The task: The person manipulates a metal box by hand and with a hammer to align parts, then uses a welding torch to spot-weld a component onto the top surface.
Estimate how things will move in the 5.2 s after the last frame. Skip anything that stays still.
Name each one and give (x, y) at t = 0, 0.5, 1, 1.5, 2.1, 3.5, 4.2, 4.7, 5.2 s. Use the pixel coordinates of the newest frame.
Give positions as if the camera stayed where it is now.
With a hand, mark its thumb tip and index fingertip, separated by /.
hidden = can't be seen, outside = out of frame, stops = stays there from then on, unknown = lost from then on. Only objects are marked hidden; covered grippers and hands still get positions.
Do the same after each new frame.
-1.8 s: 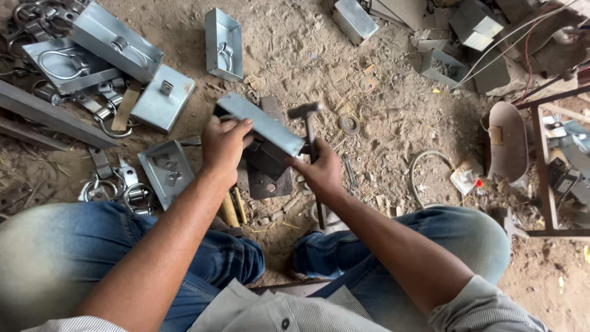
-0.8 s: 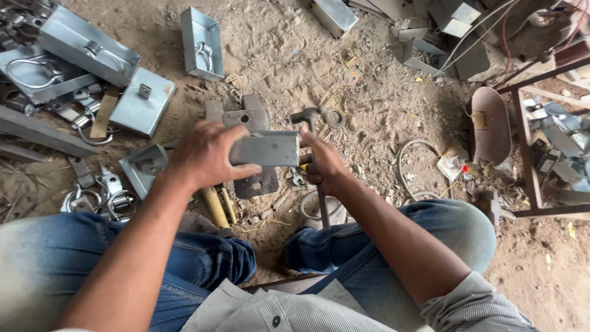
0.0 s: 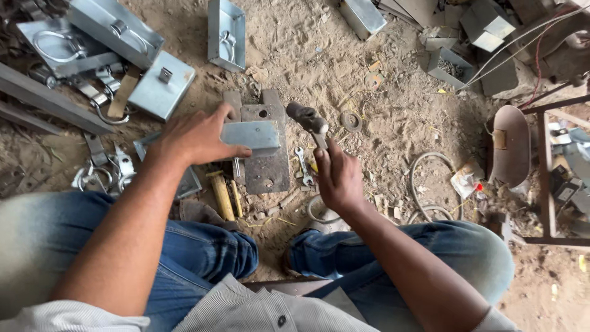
galvanized metal box with tab: (247, 137) (250, 142) (251, 142) (259, 131) (310, 142) (277, 144) (279, 143) (268, 144) (268, 144)
ball-peen hammer: (322, 144) (303, 145) (311, 133) (331, 146) (357, 159) (330, 132) (322, 141) (318, 143) (317, 142)
left hand: (249, 159)/(230, 121) (252, 162)/(227, 107) (252, 164)/(226, 111) (264, 149)/(235, 108) (297, 165)/(289, 118) (243, 109)/(259, 137) (251, 112)/(267, 137) (252, 115)/(266, 139) (256, 118)/(260, 146)
right hand: (321, 146)/(317, 158) (306, 149)/(308, 167) (317, 140)/(315, 154) (319, 140)/(320, 150) (352, 126)/(334, 136) (302, 155)/(313, 148) (307, 154)/(311, 147) (297, 154)/(304, 144) (298, 153)/(305, 145)

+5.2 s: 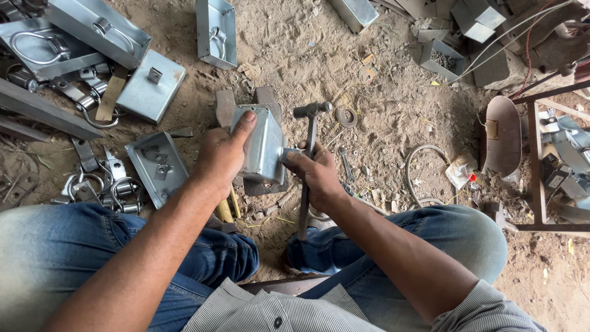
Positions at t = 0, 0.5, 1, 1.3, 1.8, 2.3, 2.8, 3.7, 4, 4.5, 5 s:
galvanized metal box with tab: (260, 144) (250, 125) (240, 124) (232, 123) (228, 114) (224, 107) (229, 107) stops
ball-peen hammer: (310, 148) (377, 142) (369, 174) stops
yellow and black welding electrode holder: (321, 176) (321, 176) (312, 161) (309, 170) (336, 84) (311, 160) (282, 134) (254, 107) (285, 130) (277, 133) (282, 142)
left hand: (247, 117)/(251, 146) (226, 90)/(228, 108) (222, 89)/(211, 126) (209, 85)/(201, 127) (186, 77)/(205, 109) (182, 70)/(201, 106) (188, 71)/(201, 113) (189, 70)/(207, 106) (192, 70)/(204, 110) stops
right hand: (291, 153)/(298, 145) (378, 153)/(376, 154) (314, 183)/(326, 175) (324, 182)/(321, 170) (365, 113)/(370, 86) (318, 212)/(340, 185) (295, 196)/(314, 166) (292, 201)/(315, 165) (296, 197)/(313, 165) (292, 198)/(308, 169) (289, 199)/(311, 160)

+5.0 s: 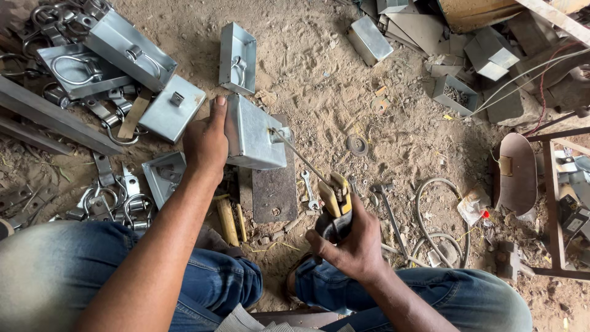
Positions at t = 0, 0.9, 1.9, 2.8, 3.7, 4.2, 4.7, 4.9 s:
galvanized metal box with tab: (254, 134) (255, 129) (254, 132) (253, 132) (254, 130) (255, 130) (263, 145) (253, 157)
yellow and black welding electrode holder: (336, 210) (341, 201) (336, 207) (342, 205) (339, 208) (362, 198) (386, 192) (370, 196)
left hand: (220, 100)/(228, 135) (222, 97)/(225, 127) (222, 95)/(223, 125) (221, 98)/(228, 133) (222, 95)/(219, 105) (221, 97)/(225, 135) (212, 113)/(233, 125) (215, 139)/(222, 149)
right hand: (309, 232)/(332, 192) (315, 226)/(334, 187) (311, 229)/(330, 204) (318, 227)/(333, 190) (316, 226)/(331, 185) (331, 222)/(350, 199) (351, 209)/(372, 191) (336, 211)/(355, 196)

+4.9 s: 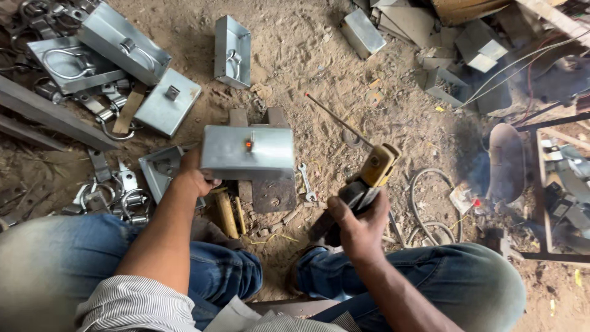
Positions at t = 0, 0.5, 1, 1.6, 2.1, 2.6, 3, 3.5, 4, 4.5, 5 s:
yellow and black welding electrode holder: (364, 186) (314, 209) (303, 209) (302, 208) (300, 208) (298, 208) (311, 210) (302, 208) (299, 208) (319, 202) (341, 193)
left hand: (209, 135)/(217, 145) (214, 152)/(220, 158) (216, 158)/(220, 163) (216, 155)/(218, 162) (210, 155)/(216, 160) (214, 152)/(216, 158) (217, 155)/(219, 161) (217, 155)/(218, 160) (211, 156)/(214, 162) (214, 154)/(218, 161) (203, 142)/(214, 150)
right hand: (331, 202)/(349, 187) (289, 226)/(308, 215) (276, 230)/(295, 216) (275, 228)/(293, 215) (273, 227)/(288, 214) (272, 229)/(291, 218) (283, 225)/(301, 211) (276, 229)/(292, 217) (273, 228)/(290, 218) (293, 218)/(308, 208) (313, 212)/(328, 201)

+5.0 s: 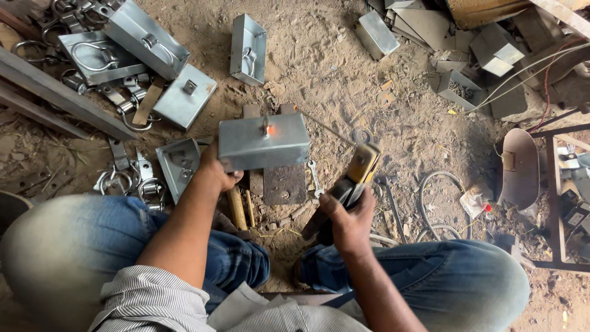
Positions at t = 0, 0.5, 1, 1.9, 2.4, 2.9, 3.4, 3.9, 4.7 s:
galvanized metal box with tab: (264, 142) (271, 141) (273, 140) (273, 138) (274, 141) (270, 140) (273, 140) (281, 144) (282, 132)
yellow and black welding electrode holder: (351, 183) (347, 185) (337, 189) (335, 189) (336, 190) (336, 188) (346, 188) (363, 189) (357, 191)
left hand: (221, 135)/(231, 143) (215, 136)/(238, 139) (217, 131)/(235, 135) (219, 129)/(236, 131) (220, 133)/(237, 131) (220, 133)/(235, 131) (218, 132)/(236, 132) (233, 123)/(253, 128) (230, 111)/(246, 138)
right hand: (324, 199)/(339, 191) (320, 201)/(335, 193) (312, 204)/(327, 184) (310, 204)/(324, 192) (310, 205)/(325, 190) (312, 206)/(329, 186) (319, 201)/(332, 198) (333, 201)/(349, 193) (333, 211)/(349, 197)

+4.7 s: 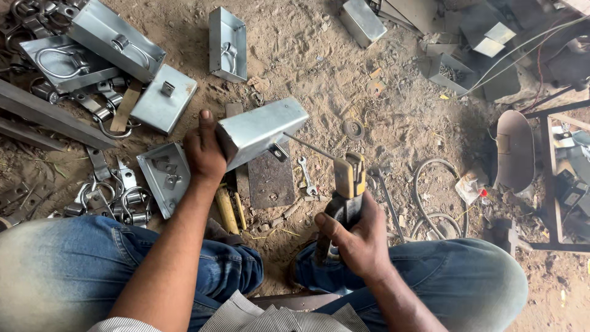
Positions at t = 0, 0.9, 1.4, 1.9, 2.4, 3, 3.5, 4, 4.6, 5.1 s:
yellow and black welding electrode holder: (346, 196) (343, 198) (337, 199) (335, 198) (336, 198) (332, 199) (331, 198) (327, 199) (327, 198) (333, 196)
left hand: (203, 113)/(224, 140) (203, 112)/(224, 141) (205, 112)/(223, 140) (205, 113)/(224, 141) (201, 111)/(223, 138) (193, 112)/(212, 130) (196, 109)/(208, 134) (196, 111)/(211, 140) stops
right hand: (320, 220)/(337, 202) (316, 218)/(333, 208) (312, 220)/(330, 205) (310, 219)/(329, 207) (311, 220)/(327, 206) (304, 219)/(321, 201) (304, 219)/(321, 200) (301, 220)/(319, 202) (303, 220)/(317, 205) (307, 216)/(324, 201)

